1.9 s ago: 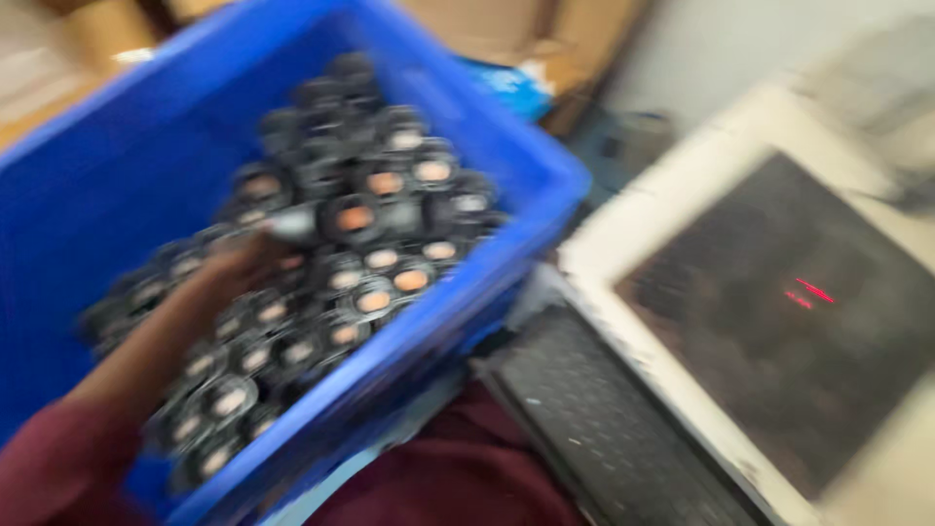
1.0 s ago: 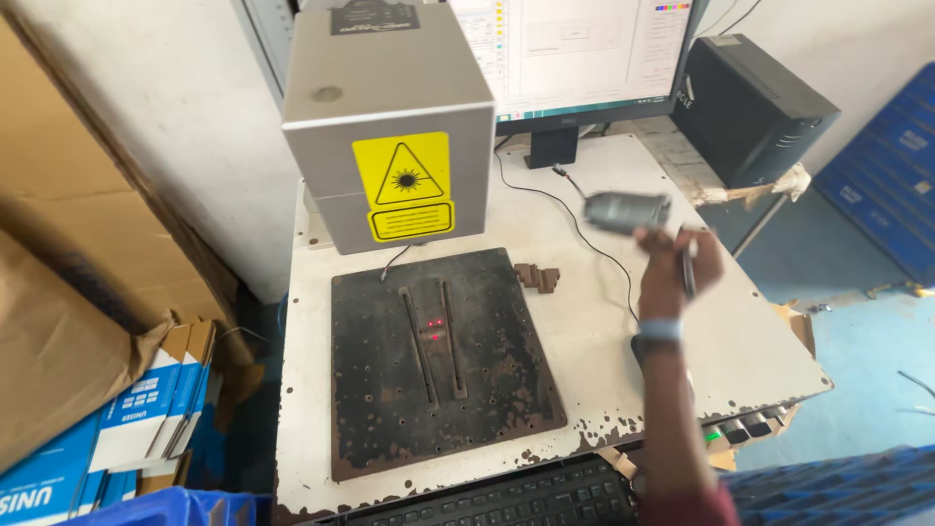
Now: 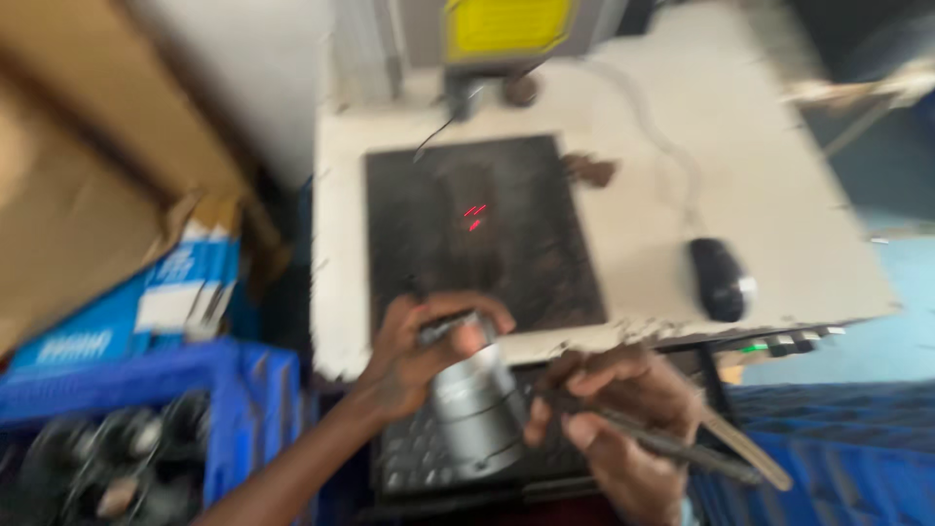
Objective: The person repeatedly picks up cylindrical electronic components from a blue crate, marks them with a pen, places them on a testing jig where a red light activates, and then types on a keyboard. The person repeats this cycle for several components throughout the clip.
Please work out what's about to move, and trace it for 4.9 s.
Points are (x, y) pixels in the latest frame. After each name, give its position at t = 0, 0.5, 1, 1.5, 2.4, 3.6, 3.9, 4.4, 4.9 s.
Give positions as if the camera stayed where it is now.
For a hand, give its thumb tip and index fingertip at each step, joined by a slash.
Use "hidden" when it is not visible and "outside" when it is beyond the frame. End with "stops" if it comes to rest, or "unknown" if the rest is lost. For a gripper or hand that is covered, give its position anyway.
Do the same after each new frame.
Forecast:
black permanent marker: (650, 438) (642, 427) (635, 436) (632, 431) (627, 432) stops
left hand: (475, 341)/(495, 334) (498, 346)/(510, 339) (502, 350)/(511, 341) (507, 349)/(512, 342) stops
right hand: (587, 427)/(580, 400) (561, 409)/(559, 397) (545, 410)/(554, 406) (546, 412)/(554, 405) (549, 409)/(553, 401) (549, 408)/(554, 401) (547, 411)/(552, 406) (553, 413)/(555, 403) (556, 412)/(556, 405)

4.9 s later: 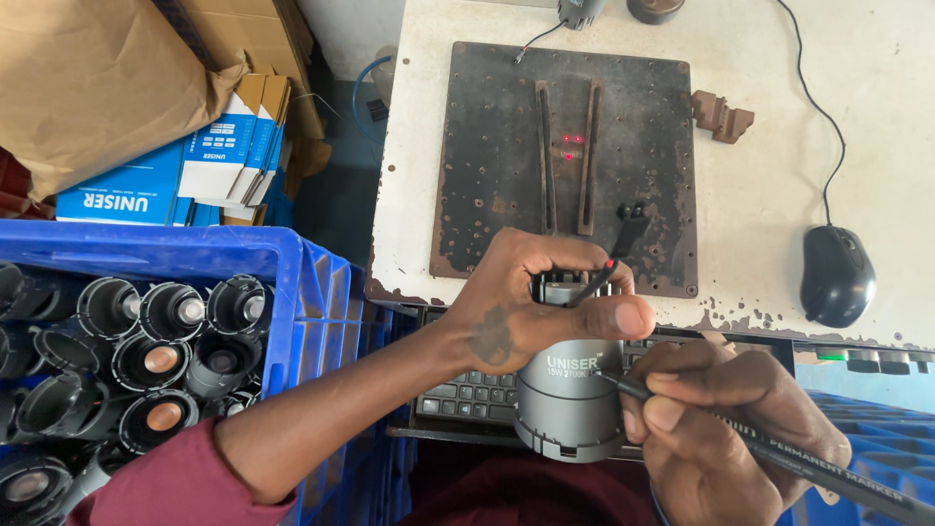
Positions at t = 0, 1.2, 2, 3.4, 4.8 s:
gray cylindrical component with wire: (568, 376) (572, 378) (573, 362) (575, 150) (576, 149)
black permanent marker: (770, 449) (785, 465) (709, 403) (608, 227) (605, 226)
left hand: (644, 328)/(629, 311) (638, 329)/(635, 303) (622, 315)/(629, 277) (552, 193)/(545, 142) (554, 189)/(546, 133)
right hand: (675, 402)/(675, 394) (718, 400)/(721, 381) (631, 344)/(656, 352) (594, 190)/(611, 194) (595, 192)/(605, 192)

